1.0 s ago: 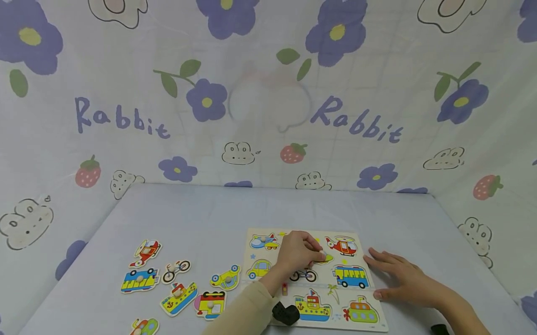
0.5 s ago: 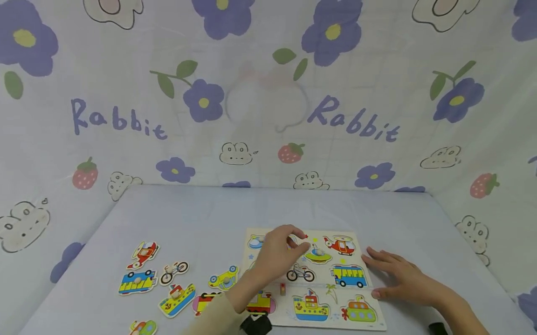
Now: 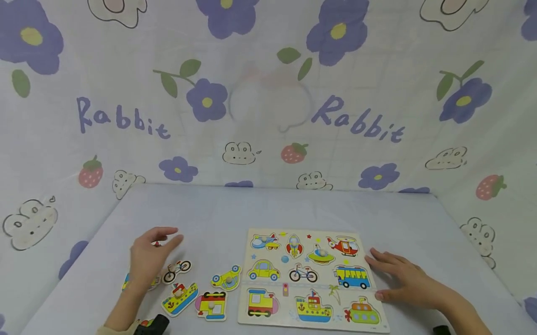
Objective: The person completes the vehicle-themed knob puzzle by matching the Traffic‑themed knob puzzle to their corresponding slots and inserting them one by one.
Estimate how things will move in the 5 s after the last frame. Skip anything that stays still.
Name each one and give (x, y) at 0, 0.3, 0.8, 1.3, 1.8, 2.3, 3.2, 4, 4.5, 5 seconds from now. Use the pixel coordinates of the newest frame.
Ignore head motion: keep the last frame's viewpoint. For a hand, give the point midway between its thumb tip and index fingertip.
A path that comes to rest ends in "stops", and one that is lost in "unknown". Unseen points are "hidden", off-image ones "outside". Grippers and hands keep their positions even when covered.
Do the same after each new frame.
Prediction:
red helicopter puzzle piece: (149, 253) (149, 253) (150, 252) (150, 251) (150, 249) (147, 242) (153, 241) (161, 242) (171, 243) (227, 234)
left hand: (193, 227) (164, 232) (163, 238) (164, 242) (163, 242) (160, 235) (165, 236) (172, 236) (182, 236) (232, 231)

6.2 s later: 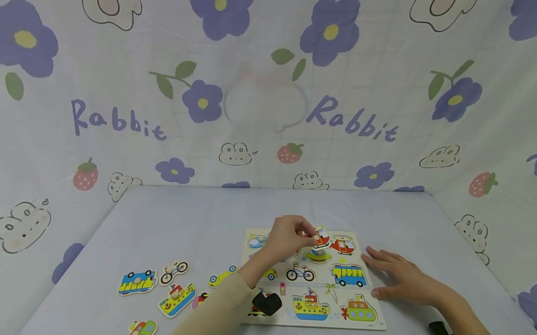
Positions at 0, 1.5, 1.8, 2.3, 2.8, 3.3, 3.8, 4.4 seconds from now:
red helicopter puzzle piece: (319, 239) (343, 246) stops
left hand: (316, 232) (338, 238) stops

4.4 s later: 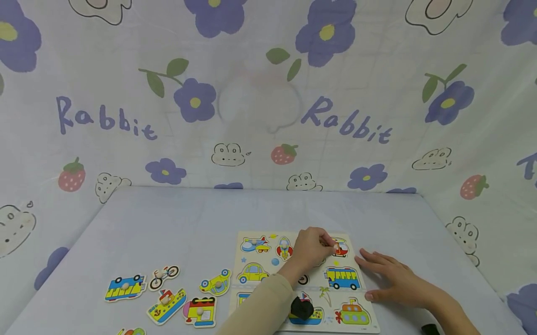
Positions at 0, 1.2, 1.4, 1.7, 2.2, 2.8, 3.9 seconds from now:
left hand: (333, 239) (289, 258) (260, 259) (222, 249) (207, 259) (225, 267) (229, 272)

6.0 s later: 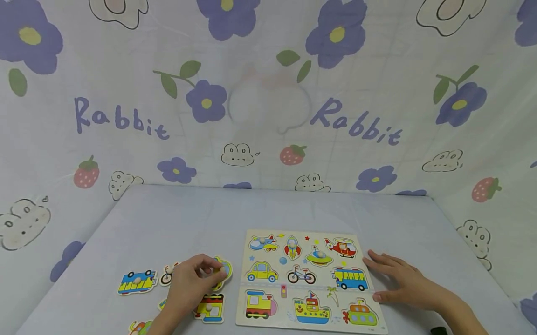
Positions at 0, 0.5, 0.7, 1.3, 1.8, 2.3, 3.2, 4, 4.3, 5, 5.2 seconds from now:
yellow car puzzle piece: (219, 271) (218, 269) (223, 266) (252, 254) (260, 261) (262, 270) stops
left hand: (232, 260) (233, 255) (238, 251) (264, 242) (271, 243) (273, 253) (273, 255) stops

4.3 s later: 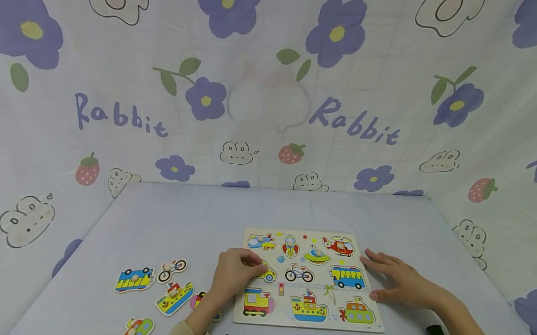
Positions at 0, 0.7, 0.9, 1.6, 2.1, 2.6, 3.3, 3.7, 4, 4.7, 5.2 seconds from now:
left hand: (270, 256) (271, 256) (271, 256) (270, 255) (269, 255) (268, 255) (268, 255) (268, 255) (268, 256) (220, 242) (189, 250)

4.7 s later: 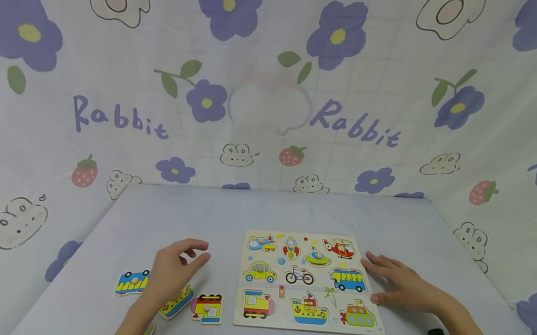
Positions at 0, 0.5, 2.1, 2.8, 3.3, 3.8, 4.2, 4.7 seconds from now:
bicycle puzzle piece: (172, 272) (172, 272) (174, 272) (179, 272) (207, 271) (256, 274) (281, 272) (297, 275)
left hand: (220, 244) (189, 252) (186, 259) (192, 258) (217, 257) (262, 260) (283, 259) (297, 260)

